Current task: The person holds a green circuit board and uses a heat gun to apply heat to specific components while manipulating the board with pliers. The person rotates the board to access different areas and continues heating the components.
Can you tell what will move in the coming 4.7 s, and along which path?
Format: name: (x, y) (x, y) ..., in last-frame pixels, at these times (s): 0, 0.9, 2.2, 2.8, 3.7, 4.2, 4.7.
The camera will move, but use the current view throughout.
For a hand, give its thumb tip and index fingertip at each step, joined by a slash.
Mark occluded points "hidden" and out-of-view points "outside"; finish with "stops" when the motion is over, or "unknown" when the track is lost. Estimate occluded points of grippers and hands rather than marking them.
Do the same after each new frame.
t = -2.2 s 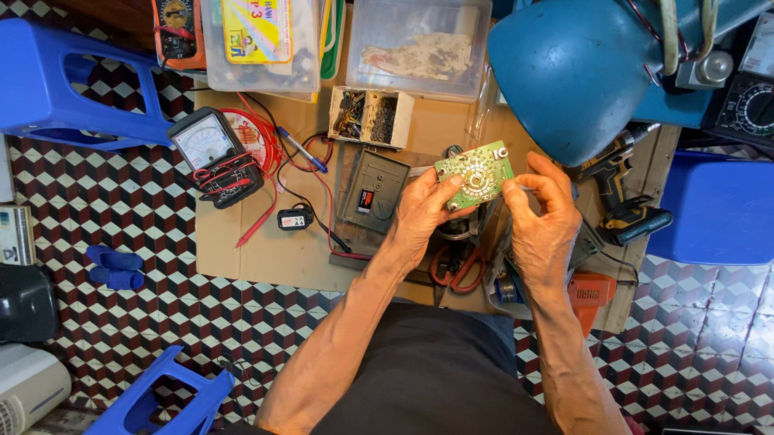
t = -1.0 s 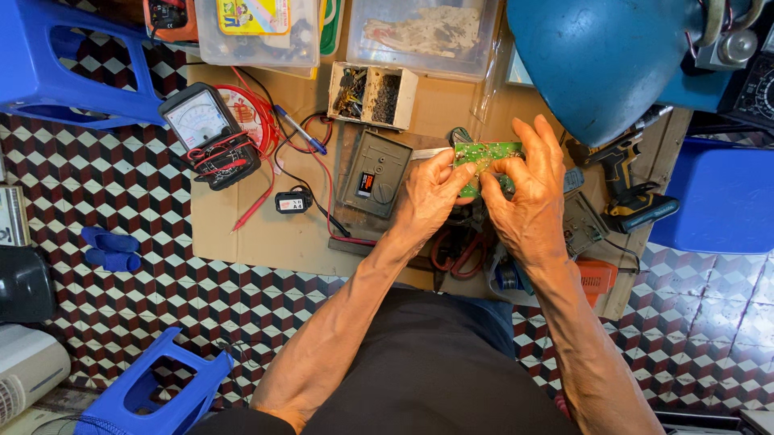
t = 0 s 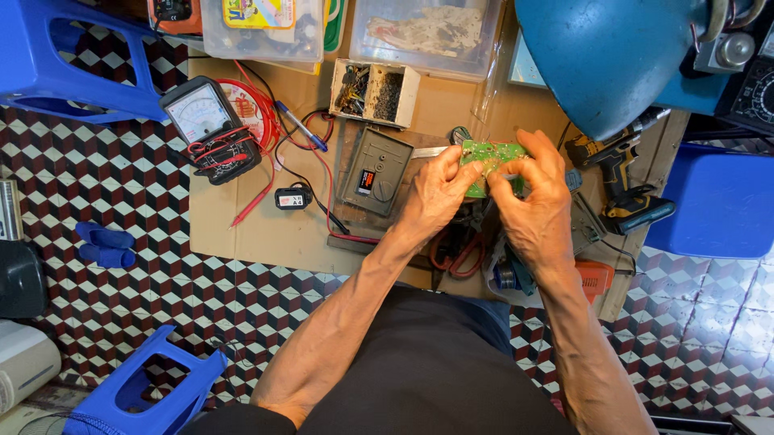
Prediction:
left hand: (478, 164)/(480, 156) (465, 175)/(475, 165) (473, 180)/(474, 159) (474, 182)/(479, 163) (480, 181)/(484, 160) stops

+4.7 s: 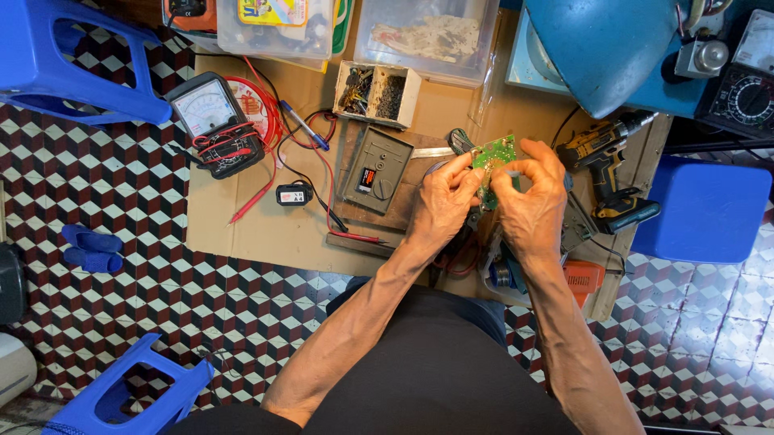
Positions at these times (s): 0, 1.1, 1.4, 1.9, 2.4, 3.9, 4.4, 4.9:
green circuit board: (492, 169) (485, 178) (483, 180) (485, 181) (468, 190) (472, 163) (476, 140) (480, 143)
left hand: (480, 171)/(483, 153) (467, 168)/(468, 151) (467, 169)/(468, 151) (472, 171)/(474, 150) (450, 181)/(449, 163) (454, 162)/(463, 153) (459, 141)/(468, 133) (465, 128)/(476, 123)
right hand: (497, 173)/(506, 175) (499, 172)/(506, 170) (488, 183)/(495, 175) (493, 194)/(497, 184) (551, 178)/(542, 175) (509, 170)/(504, 168) (491, 145)/(495, 147) (493, 143)/(494, 157)

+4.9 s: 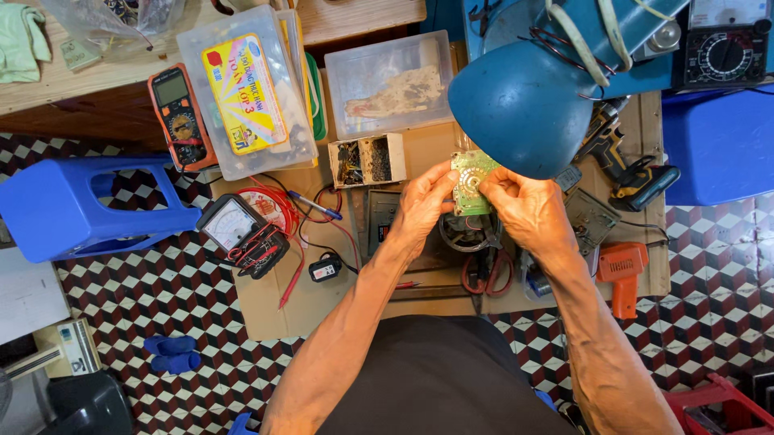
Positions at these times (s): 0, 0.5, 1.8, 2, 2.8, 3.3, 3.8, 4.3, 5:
green circuit board: (473, 182) (472, 186) (471, 197) (472, 198) (475, 197) (477, 193) (477, 193) (478, 189) (479, 186)
left hand: (454, 173)/(463, 161) (458, 170)/(463, 159) (463, 180)/(468, 168) (463, 182)/(469, 169) (455, 184)/(462, 173) (457, 183)/(464, 173) (460, 184)/(466, 173) (463, 194)/(458, 179) (466, 196)/(459, 183)
right hand: (484, 182)/(490, 192) (481, 186)/(486, 187) (477, 196)/(484, 196) (478, 198)/(484, 199) (488, 189)/(489, 191) (484, 188)/(489, 190) (484, 189)/(487, 193) (491, 185)/(493, 188) (489, 185)/(493, 188)

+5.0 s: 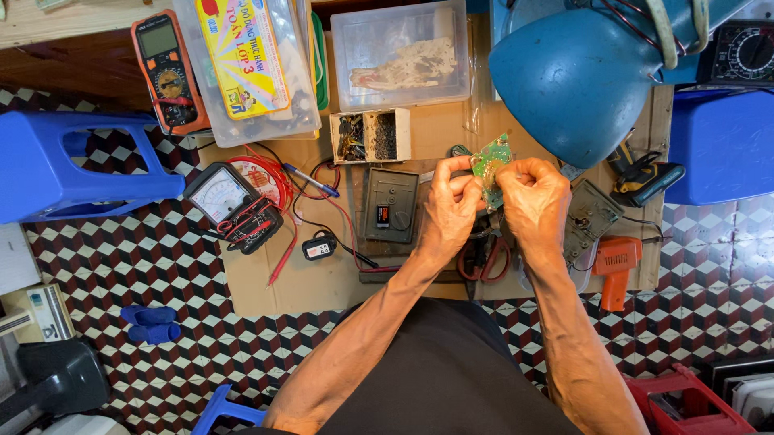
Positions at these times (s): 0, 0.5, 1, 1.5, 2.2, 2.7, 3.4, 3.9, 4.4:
left hand: (477, 181)/(470, 167) (481, 182)/(472, 166) (478, 179)/(472, 164) (467, 171)/(470, 156) (471, 175)/(475, 159) (473, 173)/(477, 158) (476, 175)/(481, 159) (471, 177)/(473, 162) (464, 171)/(470, 158)
right hand: (502, 171)/(506, 175) (504, 170)/(507, 174) (503, 170)/(507, 171) (504, 176)/(511, 177) (488, 182)/(496, 183) (489, 181)/(498, 182) (493, 179)/(500, 179) (518, 168)/(524, 169) (520, 189)/(516, 185)

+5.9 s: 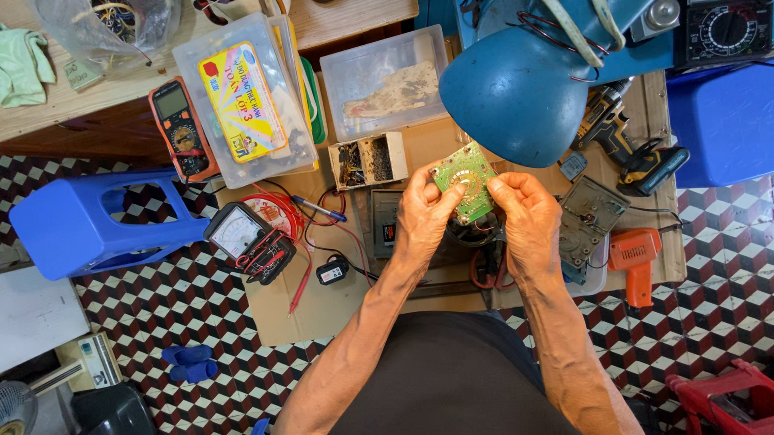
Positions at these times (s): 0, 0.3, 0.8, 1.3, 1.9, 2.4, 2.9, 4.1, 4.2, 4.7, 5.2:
green circuit board: (467, 184) (466, 183) (465, 181) (467, 179) (478, 174) (477, 175) (399, 167) (470, 231) (472, 232) (487, 222) (470, 241)
left hand: (460, 186)/(449, 163) (459, 187)/(457, 170) (462, 187)/(461, 164) (469, 186)/(462, 159) (472, 179)/(476, 164) (468, 181)/(470, 149) (389, 176)/(382, 150) (466, 226)/(467, 214) (471, 228)/(471, 217) (446, 207)/(464, 202) (438, 264)/(472, 200)
right hand: (495, 183)/(492, 181) (493, 183)/(492, 181) (494, 185)/(493, 181) (498, 185)/(500, 181) (505, 181)/(509, 175) (505, 180)/(506, 176) (508, 203)/(506, 199) (558, 364)/(549, 368) (574, 361)/(564, 367) (625, 272)/(610, 275) (472, 152)/(436, 160)

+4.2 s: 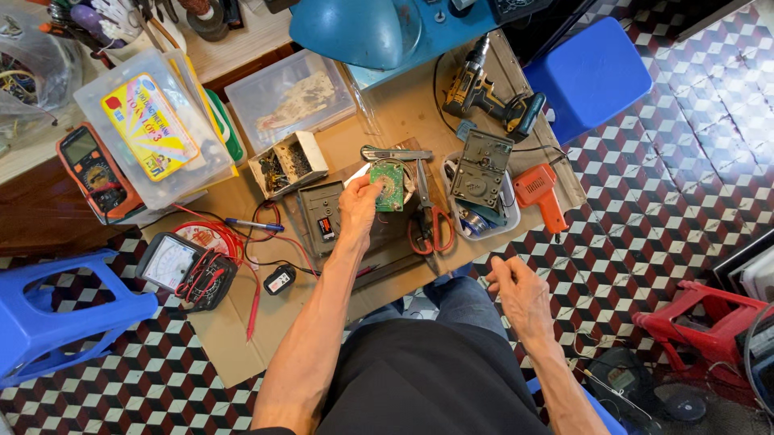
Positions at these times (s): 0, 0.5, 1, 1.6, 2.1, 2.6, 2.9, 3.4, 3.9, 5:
green circuit board: (387, 187) (393, 167) (367, 167) (355, 182) (376, 170) (380, 173) (381, 175) (385, 179) stops
red-handled pliers: hidden hidden hidden hidden hidden outside outside (375, 184) (569, 199) (626, 162)
orange heat gun: (538, 192) (538, 192) (538, 192) (538, 192) (538, 192) (538, 192) (538, 192) (538, 192) (530, 191) (553, 145)
left hand: (383, 180)/(382, 174) (350, 158)/(368, 157) (316, 145)/(343, 110) (211, 150)/(239, 162) outside outside outside (349, 143)/(347, 140) (521, 199)/(512, 194) (596, 148)/(586, 145)
right hand: (497, 264)/(495, 277) (491, 156)/(488, 170) (354, 101)/(332, 123) (328, 160)/(326, 160) (368, 144)/(371, 144) (357, 167)/(360, 166) (366, 177)/(365, 173) (364, 218)/(357, 200) (550, 208)/(569, 208) (608, 179)/(600, 190)

